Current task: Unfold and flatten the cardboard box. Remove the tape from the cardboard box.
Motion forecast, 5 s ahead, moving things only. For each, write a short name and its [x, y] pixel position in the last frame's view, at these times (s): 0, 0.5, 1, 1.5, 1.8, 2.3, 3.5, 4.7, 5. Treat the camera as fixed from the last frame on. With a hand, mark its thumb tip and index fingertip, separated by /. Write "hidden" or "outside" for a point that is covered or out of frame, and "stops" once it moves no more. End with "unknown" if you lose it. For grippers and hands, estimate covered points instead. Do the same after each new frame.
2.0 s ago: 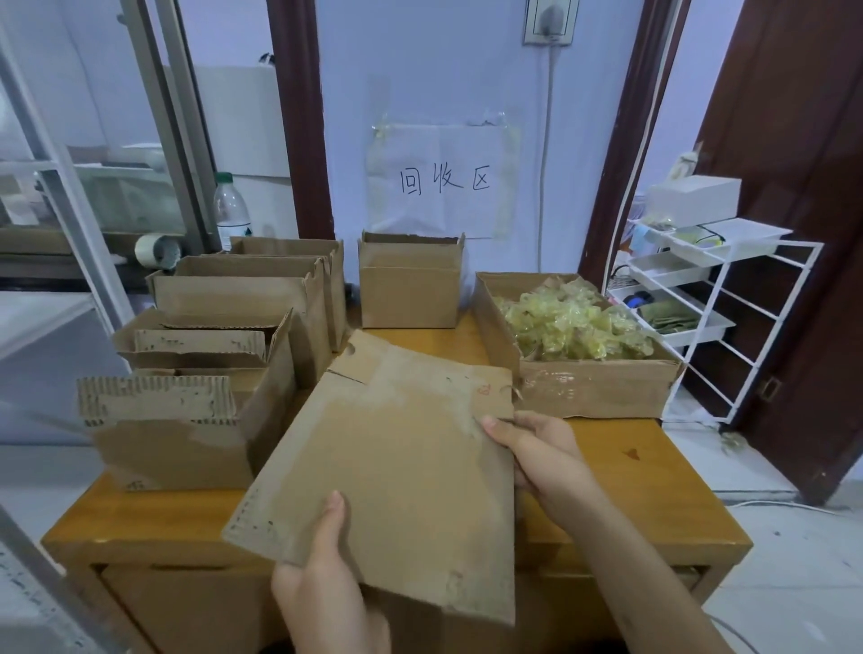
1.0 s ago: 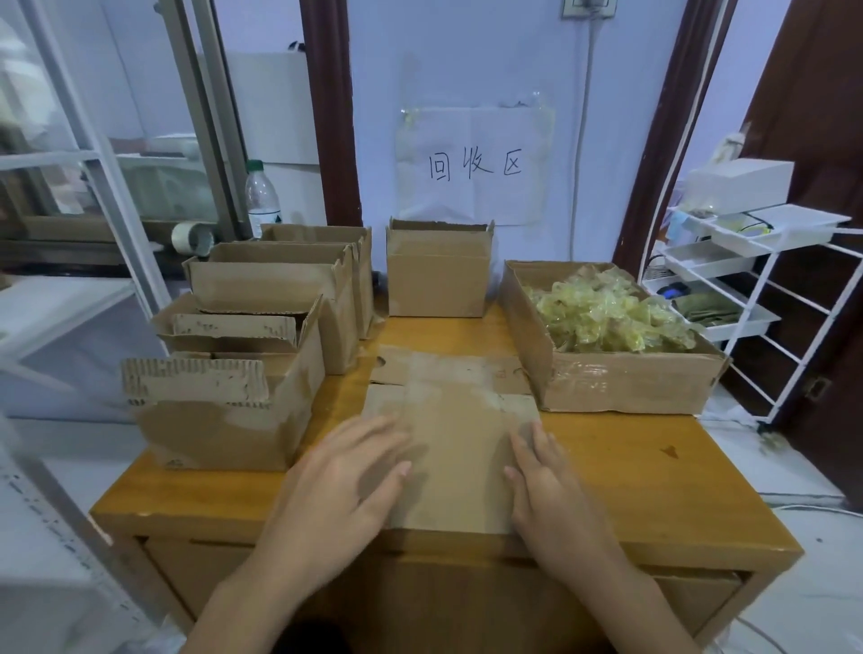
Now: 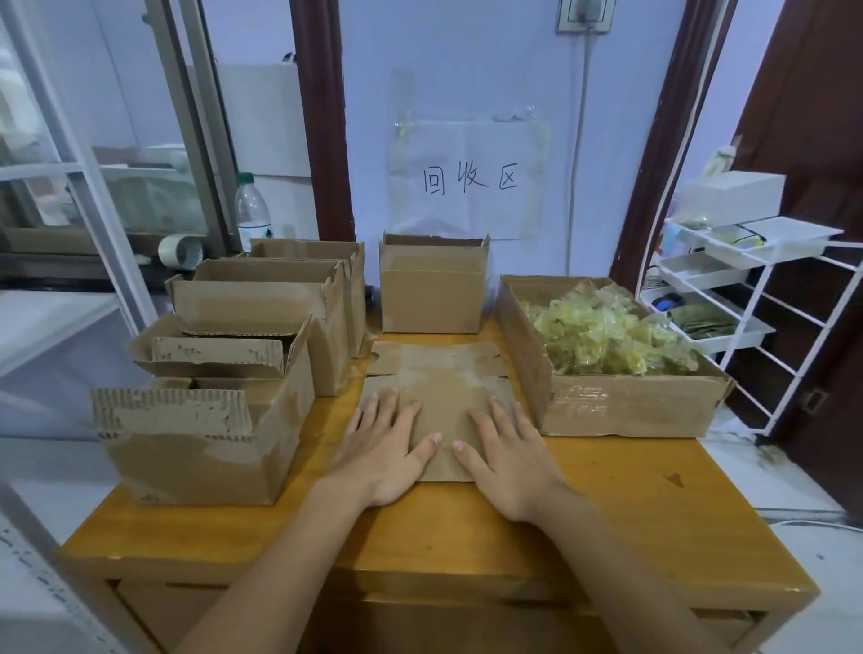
flattened cardboard box: [438, 407] [435, 391] [443, 384] stops
small brown cardboard box: [433, 286] [433, 286] [433, 286] [434, 283] [433, 286] [440, 256] [460, 386] [453, 391] [451, 388]
left hand: [437, 429]/[417, 394] [433, 408]/[417, 377] [418, 383]/[413, 355] [422, 269]/[386, 248] [424, 280]/[375, 262] [423, 244]/[372, 231] [390, 349]/[394, 349] [388, 411]/[365, 377] [400, 415]/[361, 359]
right hand: [457, 437]/[471, 406] [456, 420]/[468, 389] [475, 407]/[475, 385] [454, 267]/[473, 271] [459, 277]/[482, 277] [478, 252]/[495, 239] [503, 402]/[544, 346] [480, 436]/[520, 384] [449, 459]/[485, 393]

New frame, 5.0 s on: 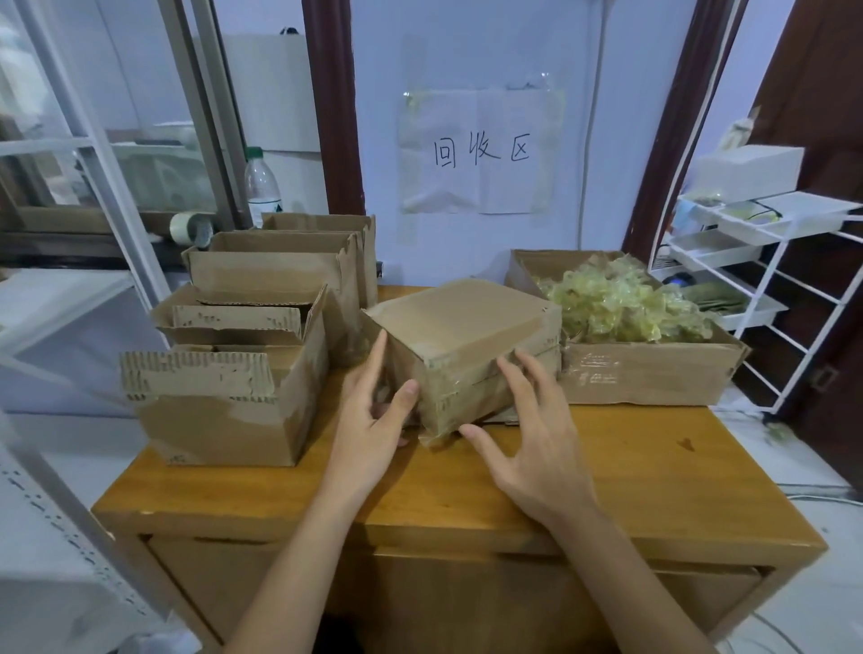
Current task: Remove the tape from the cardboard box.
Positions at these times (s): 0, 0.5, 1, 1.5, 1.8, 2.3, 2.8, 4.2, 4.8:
small brown cardboard box: [467, 353] [466, 345] [468, 341] [468, 340] [463, 332] [467, 341] [462, 338] [468, 342] [471, 345]
strip of clear yellowish tape: [488, 379] [487, 379] [485, 373] [485, 371] [462, 371] [449, 385] [439, 404] [462, 394] [487, 384]
left hand: [417, 379]/[377, 325] [415, 378]/[403, 338] [394, 378]/[406, 350] [433, 338]/[450, 324] [415, 340]/[441, 327] [434, 342]/[447, 324] [438, 376]/[437, 324] [445, 395]/[447, 328] [435, 392]/[448, 326]
right hand: [466, 421]/[500, 359] [425, 412]/[492, 369] [428, 384]/[480, 371] [433, 392]/[466, 375] [403, 385]/[451, 373] [430, 394]/[447, 375] [442, 400]/[441, 423] [452, 404]/[461, 409] [473, 395]/[486, 394]

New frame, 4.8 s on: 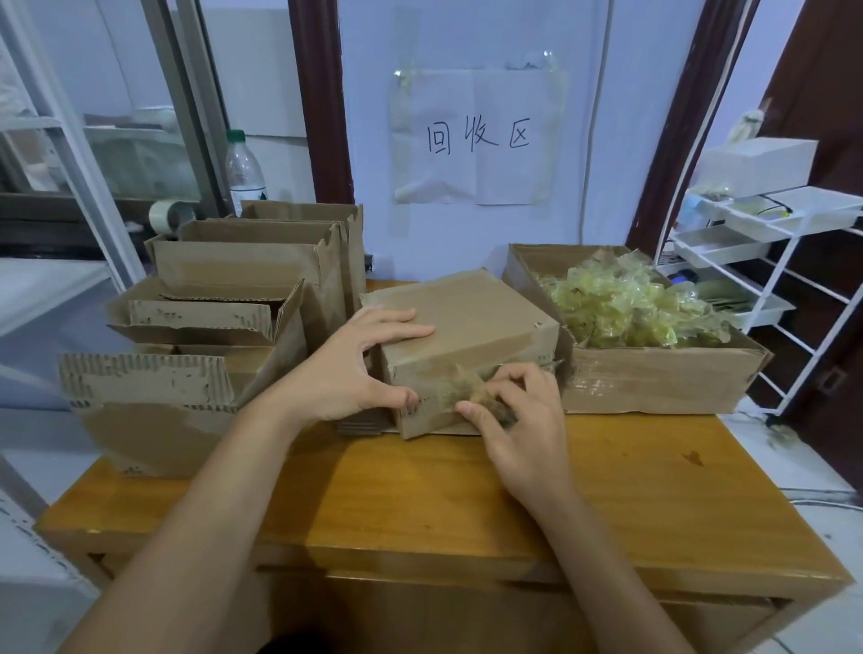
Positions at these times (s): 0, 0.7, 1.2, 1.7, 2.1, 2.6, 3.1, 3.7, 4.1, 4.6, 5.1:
small brown cardboard box: [458, 348] [456, 349] [450, 350] [445, 351] [442, 349] [443, 348] stops
strip of clear yellowish tape: [476, 390] [493, 386] [510, 386] [526, 377] [505, 381] [486, 393] [474, 390] [481, 385] [479, 388] [467, 390] [461, 392]
left hand: [418, 399]/[434, 326] [404, 395]/[424, 322] [437, 395]/[414, 333] [428, 392]/[406, 332] [446, 381]/[406, 338] [435, 382]/[405, 340] [458, 375]/[411, 340] [456, 382]/[467, 354] [446, 369]/[464, 365] [451, 360]/[463, 362] [455, 357]/[467, 359]
right hand: [461, 402]/[475, 401] [481, 392]/[497, 400] [493, 392]/[508, 404] [536, 388]/[544, 403] [530, 398]/[525, 375] [509, 401]/[512, 392] [485, 398]/[511, 398] [487, 390]/[509, 403] [486, 393]/[503, 405] [453, 412]/[482, 401] [477, 400]/[475, 384]

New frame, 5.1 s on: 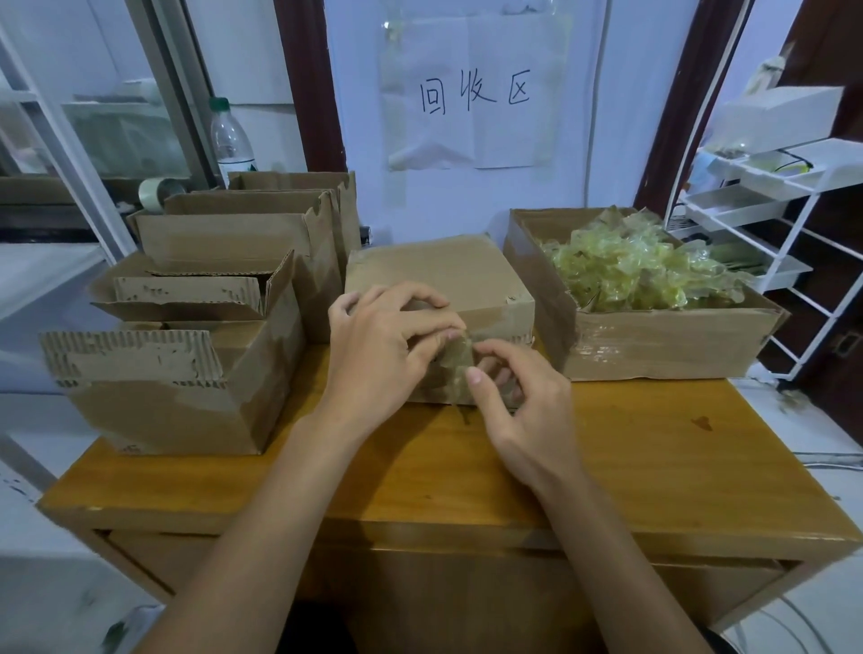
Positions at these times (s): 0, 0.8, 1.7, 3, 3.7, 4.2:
strip of clear yellowish tape: [458, 361] [473, 360] [464, 354] [459, 366] [488, 362] [478, 361]
left hand: [452, 325]/[464, 327] [429, 349]/[466, 333] [414, 348]/[461, 340] [435, 333]/[436, 294] stops
right hand: [476, 369]/[473, 352] [494, 367]/[504, 371] [460, 366]/[480, 342] [467, 373]/[471, 351] [494, 369]/[502, 371] [469, 365]/[487, 351]

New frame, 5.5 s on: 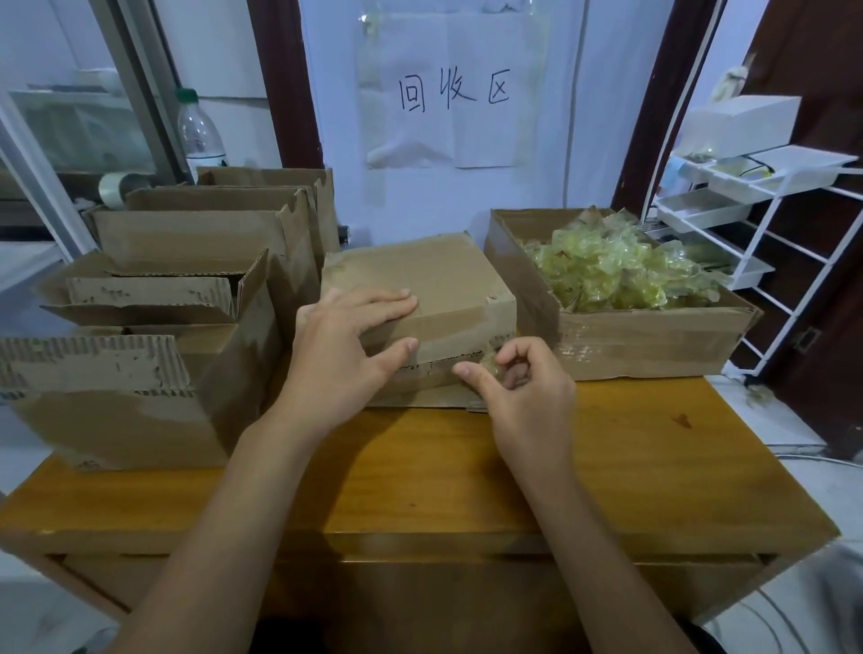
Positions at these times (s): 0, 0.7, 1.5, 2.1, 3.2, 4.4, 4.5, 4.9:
strip of clear yellowish tape: [492, 361] [507, 354] [527, 359] [527, 353] [523, 347] [530, 346] [533, 343] [576, 318]
left hand: [417, 334]/[415, 296] [413, 335]/[414, 293] [431, 373]/[414, 300] [427, 365]/[415, 300] [424, 362]/[412, 300] [437, 337]/[422, 302] [442, 319]/[426, 305] [553, 325]/[565, 306]
right hand: [458, 366]/[496, 367] [495, 351]/[521, 324] [547, 346]/[544, 341] [505, 346]/[529, 339] [510, 352]/[527, 332] [542, 340]/[531, 345] [548, 338]/[535, 353] [578, 331]/[586, 300]

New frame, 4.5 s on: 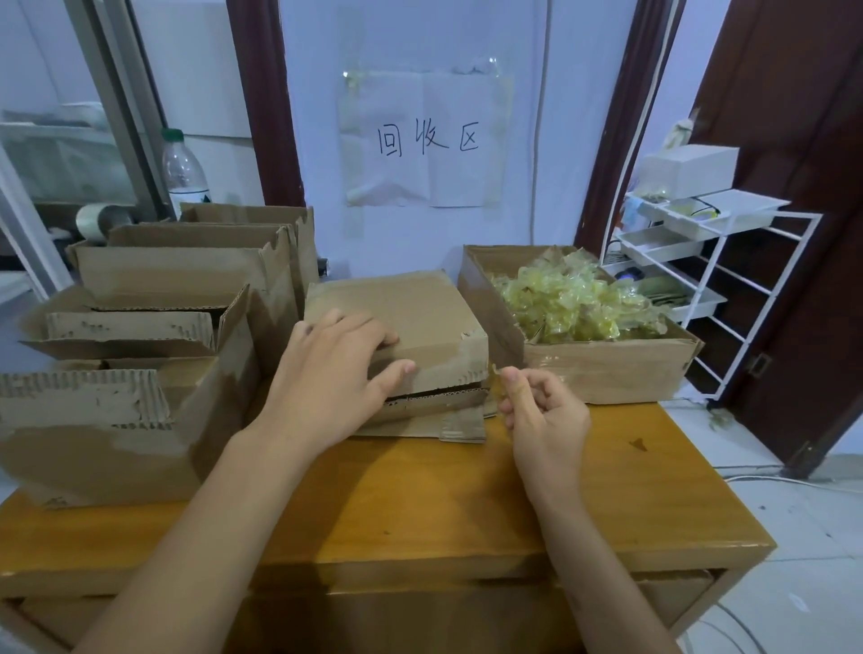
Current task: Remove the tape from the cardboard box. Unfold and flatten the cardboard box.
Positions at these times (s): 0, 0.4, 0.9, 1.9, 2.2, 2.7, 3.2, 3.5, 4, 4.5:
strip of clear yellowish tape: [499, 373] [535, 351] [568, 298] hidden hidden hidden hidden hidden hidden hidden
left hand: [414, 352]/[399, 338] [515, 358]/[526, 340] [553, 303]/[567, 299] [396, 380]/[384, 334] [383, 396]/[347, 325] [375, 398]/[338, 333] [363, 402]/[337, 334] [377, 396]/[342, 343] [359, 386]/[293, 322] [364, 379]/[303, 337]
right hand: [512, 369]/[501, 383] [537, 363]/[544, 335] [581, 304]/[575, 288] [477, 381]/[470, 337] [442, 384]/[466, 321] [431, 392]/[447, 334] [426, 401]/[454, 330] [433, 383]/[497, 315] [450, 371]/[482, 341] [429, 326]/[466, 331]

